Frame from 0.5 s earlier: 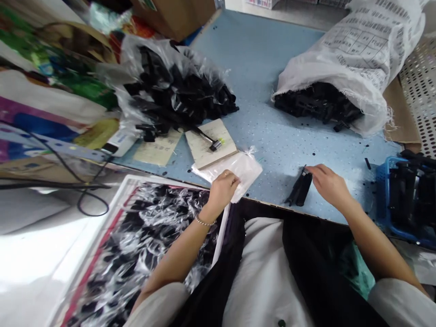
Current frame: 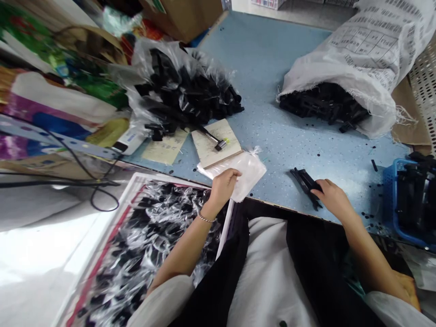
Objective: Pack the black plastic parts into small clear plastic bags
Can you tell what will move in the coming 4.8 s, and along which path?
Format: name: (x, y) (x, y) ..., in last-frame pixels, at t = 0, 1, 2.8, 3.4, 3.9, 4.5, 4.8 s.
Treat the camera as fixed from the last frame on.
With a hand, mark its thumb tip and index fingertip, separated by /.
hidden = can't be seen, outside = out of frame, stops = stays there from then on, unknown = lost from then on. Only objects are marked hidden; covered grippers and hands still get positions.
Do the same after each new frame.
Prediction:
pair of black plastic parts: (307, 187) (264, 181) hidden (136, 85) (135, 90) (141, 94) (140, 87)
small clear plastic bag: (240, 171) (243, 172) hidden (133, 80) (130, 85) (134, 84) (136, 82)
left hand: (237, 176)/(240, 175) (237, 183)/(242, 163) unknown
right hand: (311, 191)/(313, 185) (262, 185)/(260, 190) (266, 193)/(265, 195) (265, 194)/(263, 195) (264, 194)/(263, 195) stops

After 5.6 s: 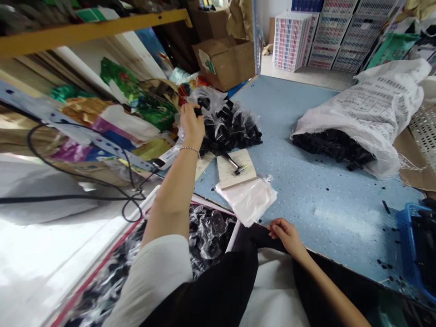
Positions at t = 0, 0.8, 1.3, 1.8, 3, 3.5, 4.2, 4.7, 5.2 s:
pair of black plastic parts: hidden hidden hidden (352, 187) (323, 211) (362, 220) stops
pair of black plastic parts: hidden hidden hidden (328, 173) (329, 176) (320, 185) (307, 200) (344, 215) (344, 215)
pair of black plastic parts: hidden hidden hidden (346, 167) (346, 167) (346, 167) (347, 166) (319, 184) (309, 186)
left hand: (202, 115)/(198, 108) (249, 136)/(249, 123) (316, 159)/(325, 152) (327, 201)/(320, 187) (307, 203)/(307, 207) unknown
right hand: (271, 225)/(270, 227) (300, 205)/(296, 203) (328, 172)/(330, 164) (348, 186)/(344, 178) (326, 185)/(325, 184) (337, 188)/(329, 188) (338, 172)/(340, 173) (323, 196)/(322, 185) (316, 199)/(314, 203)

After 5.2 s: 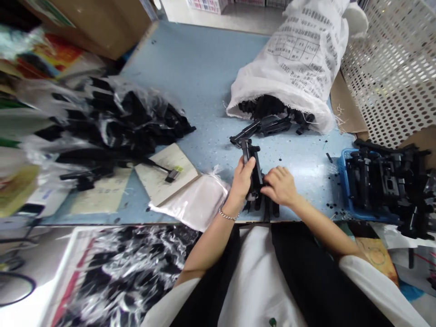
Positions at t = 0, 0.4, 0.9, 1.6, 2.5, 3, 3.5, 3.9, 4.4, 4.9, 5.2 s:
pair of black plastic parts: (252, 168) (243, 186) hidden hidden (264, 186) stops
pair of black plastic parts: (274, 124) (272, 126) (267, 153) (255, 163) (273, 186) (280, 195) stops
pair of black plastic parts: hidden hidden hidden hidden (281, 161) (274, 153) (259, 173) (240, 171) (257, 196) (251, 182) (253, 194)
left hand: (257, 158)/(258, 158) (242, 175)/(243, 173) (256, 159)/(258, 147) (247, 157)/(247, 148) (274, 164)/(273, 153) (283, 141)/(284, 152) (259, 151)/(269, 164) (239, 157)/(244, 166) (264, 174)/(269, 190) (245, 165)/(256, 173) (250, 176)/(257, 186)
right hand: (262, 179)/(265, 181) (270, 136)/(265, 130) (276, 148)/(266, 151) (258, 185)/(263, 185) (300, 153)/(297, 150) (305, 147)/(301, 145) (271, 170)/(270, 158) (269, 181)/(268, 183) (267, 178)/(270, 171) (254, 202)/(260, 200) (291, 186)/(295, 175)

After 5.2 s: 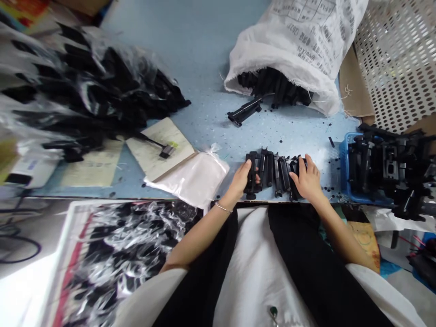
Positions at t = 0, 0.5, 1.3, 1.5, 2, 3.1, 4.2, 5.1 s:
pair of black plastic parts: (267, 169) (267, 169) (267, 169) (267, 169) (267, 169) (267, 169) (236, 154) (238, 175)
pair of black plastic parts: (252, 174) (237, 199) (221, 160) (232, 180) (223, 168) (178, 86) hidden hidden
small clear plastic bag: hidden hidden (202, 171) (205, 171) (219, 162) (166, 75) hidden hidden
small clear plastic bag: hidden hidden hidden hidden hidden hidden (205, 169) (212, 152)
left hand: (249, 155)/(256, 167) (231, 183)/(238, 198) (198, 179)/(206, 174) (201, 179)/(207, 162) (220, 195)/(226, 174) (185, 85)/(186, 85) (208, 174)/(204, 176) (222, 183)/(232, 165)
right hand: (291, 168)/(296, 157) (255, 198)/(247, 188) (231, 173)/(230, 172) (244, 183)/(236, 191) (234, 177)/(233, 174) (237, 185)/(235, 187) (245, 171)/(240, 162) (249, 177)/(242, 183)

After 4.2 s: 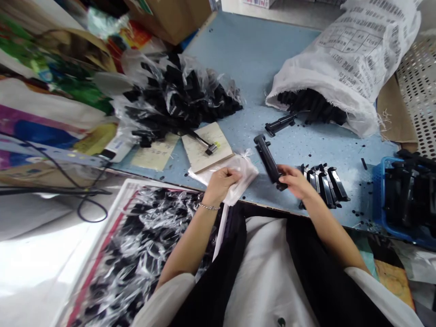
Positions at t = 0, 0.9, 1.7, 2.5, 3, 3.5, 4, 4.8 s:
pair of black plastic parts: (270, 162) (268, 181) (196, 79) hidden hidden hidden hidden hidden
pair of black plastic parts: (308, 180) (308, 180) (308, 180) (289, 177) (281, 170) (296, 179) (316, 179) (299, 191)
small clear plastic bag: (240, 171) (250, 157) (197, 73) hidden hidden hidden hidden hidden
small clear plastic bag: hidden hidden hidden (236, 176) (248, 169) (277, 188) (285, 178) (287, 148)
left hand: (243, 175)/(237, 176) (252, 186)/(265, 172) (209, 87)/(211, 84) (234, 174)/(229, 179) (246, 175)/(242, 176) (275, 182)/(272, 180) (280, 178)/(286, 170) (273, 174)/(276, 153)
right hand: (276, 179)/(270, 170) (278, 185)/(269, 190) (288, 188)/(283, 187) (288, 191)/(287, 185) (285, 181)/(281, 183) (299, 193)/(292, 192) (314, 195)/(309, 192) (309, 195)/(294, 195)

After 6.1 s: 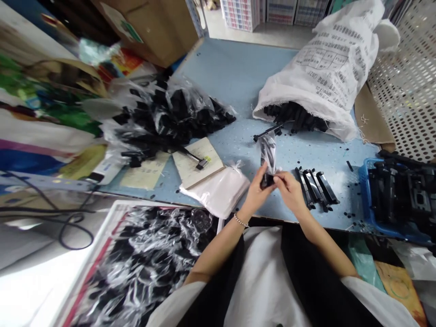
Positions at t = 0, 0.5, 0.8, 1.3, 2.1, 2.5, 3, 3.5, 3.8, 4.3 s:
pair of black plastic parts: (309, 189) (309, 189) (306, 182) (274, 186) (260, 177) (259, 198) (264, 192) (255, 198) (261, 198) (248, 185)
pair of black plastic parts: (268, 162) (185, 97) hidden hidden hidden hidden hidden hidden hidden hidden
small clear plastic bag: (268, 154) (183, 86) hidden hidden hidden hidden hidden hidden hidden hidden
small clear plastic bag: hidden hidden hidden (228, 186) (234, 181) (231, 180) (232, 183) (233, 183) (231, 183) (245, 179)
left hand: (274, 184)/(265, 165) (206, 99)/(195, 99) (219, 142)/(211, 143) (225, 197)/(224, 196) (230, 188)/(231, 188) (227, 190)/(234, 188) (229, 197)/(232, 175) (227, 189)/(229, 173) (228, 187)/(230, 173) (247, 208)/(258, 186)
right hand: (273, 180)/(272, 175) (283, 191)/(278, 190) (304, 195)/(312, 181) (276, 197)/(277, 186) (266, 187)/(263, 187) (270, 197)/(259, 208) (269, 192)/(252, 203) (263, 194)/(250, 206) (269, 193)/(254, 209) (254, 187)/(254, 184)

